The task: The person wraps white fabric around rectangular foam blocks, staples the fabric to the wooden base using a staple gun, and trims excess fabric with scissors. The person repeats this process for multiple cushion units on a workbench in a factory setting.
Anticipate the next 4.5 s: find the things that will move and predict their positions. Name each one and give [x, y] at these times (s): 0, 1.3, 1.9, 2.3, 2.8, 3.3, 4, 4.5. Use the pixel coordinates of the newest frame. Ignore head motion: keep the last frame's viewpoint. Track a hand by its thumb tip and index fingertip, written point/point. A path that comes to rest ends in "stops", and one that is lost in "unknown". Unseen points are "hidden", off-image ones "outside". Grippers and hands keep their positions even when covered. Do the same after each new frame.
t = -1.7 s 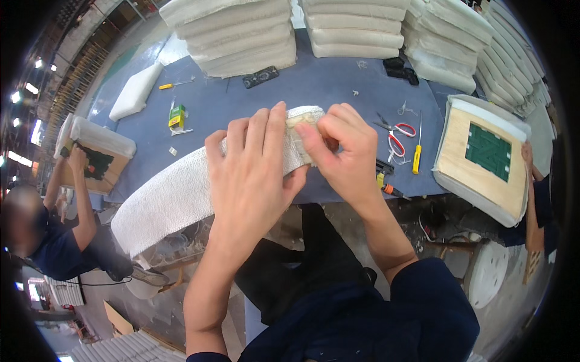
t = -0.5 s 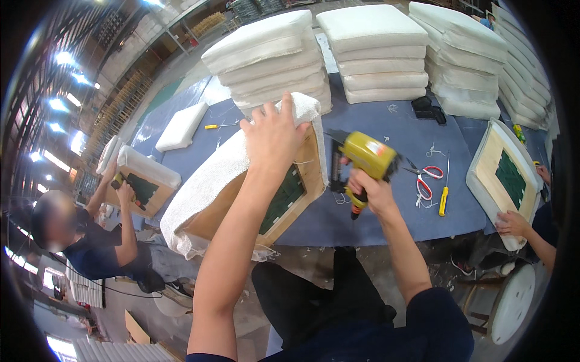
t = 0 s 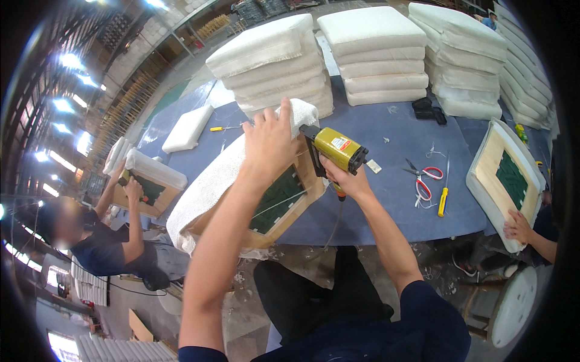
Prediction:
white fabric cushion with wooden base: [254, 181] [251, 168] [255, 181] [244, 182] [245, 193] [241, 189] [232, 183] [231, 187]
yellow pneumatic staple gun: [335, 154] [316, 153] [306, 175] [277, 199] [286, 177] [271, 202] [259, 185] [248, 203]
left hand: [299, 140]/[285, 98] [260, 149]/[273, 117] [264, 163]/[279, 123] [239, 143]/[246, 124] [245, 165]/[253, 129] [218, 165]/[225, 135] [217, 179]/[225, 150] [220, 190]/[227, 153]
right hand: [319, 160]/[319, 155] [300, 162]/[300, 155] [287, 185]/[289, 181] [265, 219]/[274, 196] [267, 182]/[273, 180] [255, 217]/[262, 197] [246, 191]/[251, 186] [236, 210]/[240, 199]

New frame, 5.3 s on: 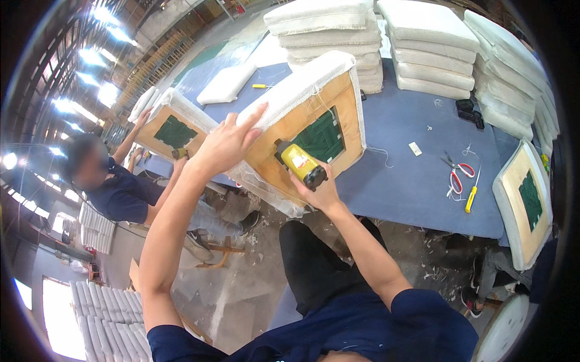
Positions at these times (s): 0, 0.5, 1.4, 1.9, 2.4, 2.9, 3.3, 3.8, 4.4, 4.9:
white fabric cushion with wooden base: [295, 131] [292, 133] [295, 146] [340, 187] [338, 187] [336, 207] [322, 174] [298, 82] [344, 183] [328, 199]
yellow pneumatic staple gun: [301, 165] [289, 161] [394, 177] hidden hidden hidden [420, 185] stops
left hand: [255, 131]/[264, 105] [251, 148]/[269, 102] [271, 190]/[225, 158] [312, 244]/[268, 223] [338, 241]/[307, 218] [320, 266]/[286, 242] [300, 263]/[275, 245] [248, 218]/[223, 189] [300, 225]/[267, 211] [284, 242]/[252, 223]
right hand: [290, 175]/[295, 163] [272, 172]/[279, 157] [391, 184]/[403, 162] [350, 226]/[334, 168] [365, 207]/[352, 177] [359, 225]/[339, 184] [376, 175]/[382, 121] [437, 106]/[416, 89] [396, 189]/[391, 178] [418, 216]/[404, 186]

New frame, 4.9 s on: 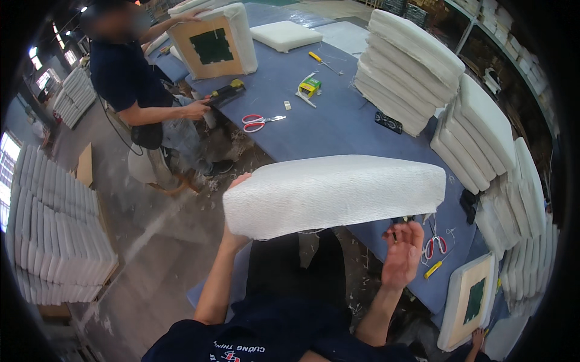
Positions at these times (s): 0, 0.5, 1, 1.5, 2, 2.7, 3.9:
white fabric cushion with wooden base: [335, 195] [336, 202] [334, 205] [347, 150] [347, 178] [351, 141] [354, 163]
small beige card: [421, 197] [421, 197] [421, 197] [421, 197] [421, 197] [421, 197] [452, 185]
left hand: [270, 213]/[247, 177] [261, 205]/[251, 179] [266, 219]/[252, 182] [317, 189]/[323, 152] [370, 201]/[408, 157] [385, 161]/[410, 127] [396, 187]/[408, 140]
right hand: [413, 252]/[411, 222] [420, 238]/[413, 213] [421, 231]/[412, 217] [409, 173]/[386, 180] [403, 201]/[385, 205] [400, 163]/[387, 160] [457, 176]/[450, 186]

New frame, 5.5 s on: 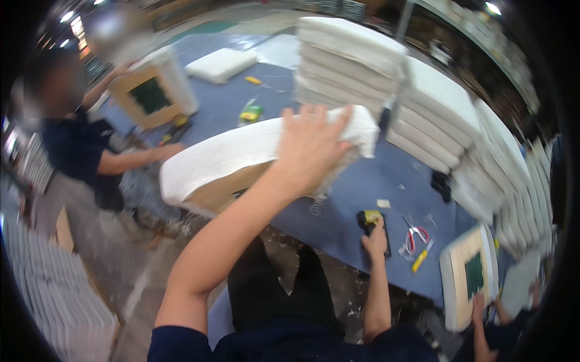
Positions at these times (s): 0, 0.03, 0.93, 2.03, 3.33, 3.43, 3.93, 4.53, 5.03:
white fabric cushion with wooden base: [267, 163] [267, 161] [277, 162] [266, 151] [262, 155] [263, 155] [271, 155] [260, 151] [262, 156]
yellow pneumatic staple gun: [372, 226] [376, 218] [331, 187] [336, 162] [300, 172] [295, 174] [273, 194] [294, 170] [272, 189]
left hand: [352, 144]/[354, 106] [352, 146]/[355, 106] [309, 121]/[322, 99] [295, 134]/[323, 108] [261, 140]/[292, 111] [258, 141]/[292, 112] [239, 136]/[252, 115] [241, 151]/[261, 119] [232, 162]/[262, 121]
right hand: [373, 235]/[385, 221] [379, 230]/[389, 218] [310, 194]/[318, 185] [312, 167]/[314, 160] [276, 177]/[283, 167] [270, 182]/[280, 169] [254, 201]/[260, 190] [267, 177]/[271, 165] [250, 197]/[256, 183]

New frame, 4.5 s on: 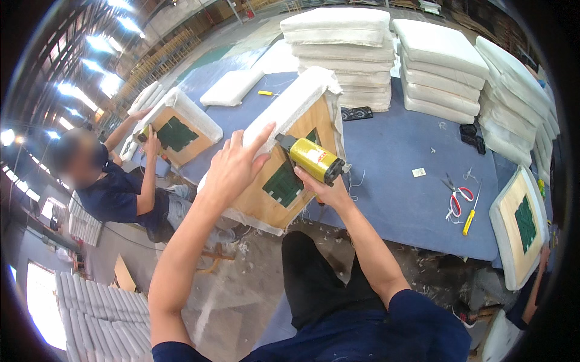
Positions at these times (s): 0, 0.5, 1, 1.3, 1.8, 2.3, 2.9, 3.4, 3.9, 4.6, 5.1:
white fabric cushion with wooden base: [279, 152] [282, 157] [271, 154] [274, 152] [278, 153] [270, 157] [274, 163] [315, 193] [363, 222] [319, 224] [219, 265]
yellow pneumatic staple gun: [313, 159] [297, 180] [276, 195] [283, 183] [269, 199] [274, 205] [265, 223] [420, 190] [432, 196] stops
left hand: [263, 157]/[271, 123] [258, 168]/[272, 125] [238, 171]/[242, 140] [238, 174]/[246, 140] [229, 182]/[239, 139] [220, 191]/[229, 160] [232, 220]/[218, 163] [284, 248]/[219, 233] [286, 255]/[288, 236] [257, 261]/[261, 258] [235, 245]/[254, 228]
right hand: [294, 173]/[295, 162] [282, 195]/[285, 181] [271, 207]/[275, 192] [269, 193]/[272, 182] [260, 212]/[261, 198] [267, 222]/[268, 204] [270, 239]/[264, 220] [413, 207]/[417, 197] [383, 239]/[402, 214] [345, 227]/[344, 210] [261, 343]/[229, 304]

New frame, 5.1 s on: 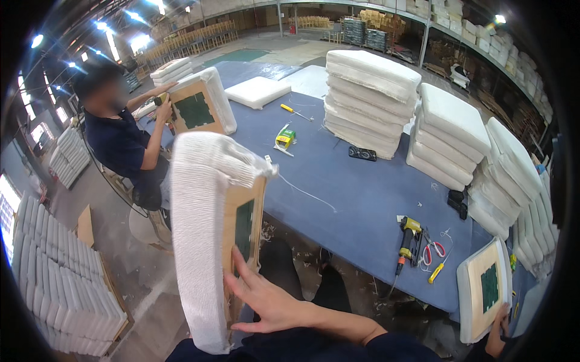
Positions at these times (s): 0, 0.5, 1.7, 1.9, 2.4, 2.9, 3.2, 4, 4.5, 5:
white fabric cushion with wooden base: [217, 235] [249, 209] [486, 36] [464, 101] [467, 111] [467, 111] [467, 111] [467, 111] hidden hidden
white fabric cushion with wooden base: [373, 71] [373, 71] [373, 71] [373, 71] [373, 71] [383, 72] [376, 70] [365, 76] [355, 143] [311, 179]
right hand: [234, 322]/[222, 271] [285, 297]/[285, 283] [486, 75]/[490, 44] [460, 124]/[462, 100] [451, 116]/[456, 100] [406, 94]/[402, 76] [395, 93]/[390, 75] [392, 99]/[377, 70] [472, 87]/[478, 66] [407, 208]/[409, 199]

